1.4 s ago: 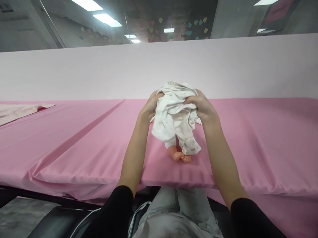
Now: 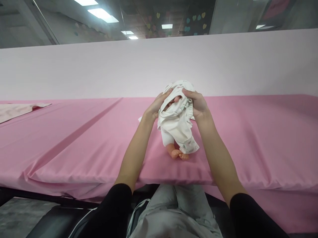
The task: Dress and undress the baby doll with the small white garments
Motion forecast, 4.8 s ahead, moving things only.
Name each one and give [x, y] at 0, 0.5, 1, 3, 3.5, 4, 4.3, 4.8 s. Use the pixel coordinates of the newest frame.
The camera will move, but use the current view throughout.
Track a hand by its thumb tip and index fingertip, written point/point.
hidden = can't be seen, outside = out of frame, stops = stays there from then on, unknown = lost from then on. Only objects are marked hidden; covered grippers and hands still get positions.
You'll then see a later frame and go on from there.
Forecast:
white patterned baby pants: [178, 116] [198, 114] [211, 128] [168, 135] [178, 134] [168, 141] [168, 139] [171, 133]
baby doll: [174, 143] [174, 143] [174, 143] hidden hidden [173, 126] stops
left hand: [173, 87]/[178, 98] [170, 107]/[175, 102] [169, 144]/[175, 144] unknown
right hand: [179, 86]/[178, 97] [191, 93]/[204, 95] [197, 109]/[208, 106] [164, 122]/[158, 119] [151, 132]/[148, 131] [149, 129]/[147, 130] [171, 128]/[174, 125] [164, 103]/[165, 106]

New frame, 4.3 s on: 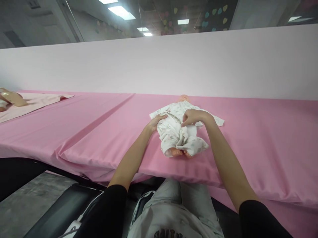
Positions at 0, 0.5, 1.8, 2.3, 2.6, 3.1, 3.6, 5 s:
white patterned baby pants: [178, 136] [181, 130] [184, 140] [186, 140] [189, 139] [187, 140] [185, 140] [183, 139]
left hand: [168, 116]/[170, 115] [170, 115]/[171, 108] [185, 127]/[185, 126] [183, 123]/[184, 119] [187, 124]/[183, 126] [185, 126]/[187, 124] [186, 125]/[187, 125] [187, 124]/[189, 121]
right hand: [182, 125]/[185, 123] [177, 101]/[178, 103] [186, 123]/[185, 122] [184, 126]/[185, 125] [191, 118]/[189, 122] [187, 122]/[185, 121] [190, 123]/[189, 119] [188, 128]/[187, 125]

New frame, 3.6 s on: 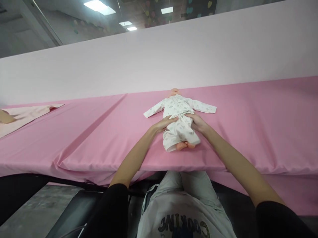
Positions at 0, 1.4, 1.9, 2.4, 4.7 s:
white patterned baby pants: [180, 133] [178, 132] [180, 130] [182, 141] [181, 131]
left hand: [179, 118]/[180, 118] [180, 117]/[181, 114] [179, 112]/[182, 108] [194, 125]/[195, 123] unknown
right hand: [183, 116]/[181, 112] [181, 120]/[180, 118] [187, 126]/[180, 121] [192, 148]/[177, 138] [198, 118]/[195, 124]

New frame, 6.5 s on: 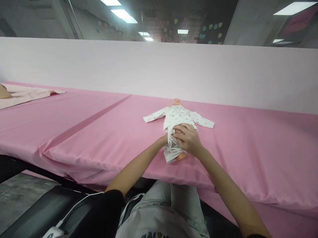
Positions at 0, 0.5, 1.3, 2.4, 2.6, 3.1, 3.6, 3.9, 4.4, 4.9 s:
white patterned baby pants: [173, 143] [176, 140] [178, 143] [184, 144] [184, 144] [184, 144] [184, 144] [184, 143] [184, 145] [184, 141]
right hand: [179, 135]/[173, 138] [183, 129]/[182, 125] [188, 136]/[190, 129] [191, 132]/[193, 132] [192, 125]/[191, 126] [195, 121]/[192, 120] unknown

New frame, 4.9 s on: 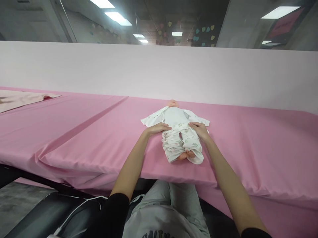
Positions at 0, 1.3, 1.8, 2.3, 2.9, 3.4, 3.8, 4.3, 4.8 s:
white patterned baby pants: [181, 141] [178, 134] [177, 133] [177, 133] [178, 137] [178, 137] [177, 134] [175, 144] [175, 144]
left hand: [173, 130]/[167, 131] [165, 117]/[163, 121] [161, 113]/[161, 117] [160, 114]/[160, 116] [164, 117]/[165, 120] [167, 127]/[167, 125] [165, 120]/[165, 121] [159, 119]/[159, 118] [161, 116]/[164, 114]
right hand: [189, 124]/[188, 124] [186, 119]/[187, 121] [186, 116]/[187, 120] [187, 109]/[192, 116] unknown

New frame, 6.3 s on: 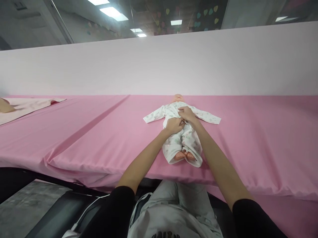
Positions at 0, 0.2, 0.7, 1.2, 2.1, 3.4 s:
left hand: [184, 123]/[184, 123] [184, 125]/[186, 124] [184, 124]/[183, 127] [177, 108]/[179, 114] [178, 102]/[179, 104] [176, 104]/[176, 107]

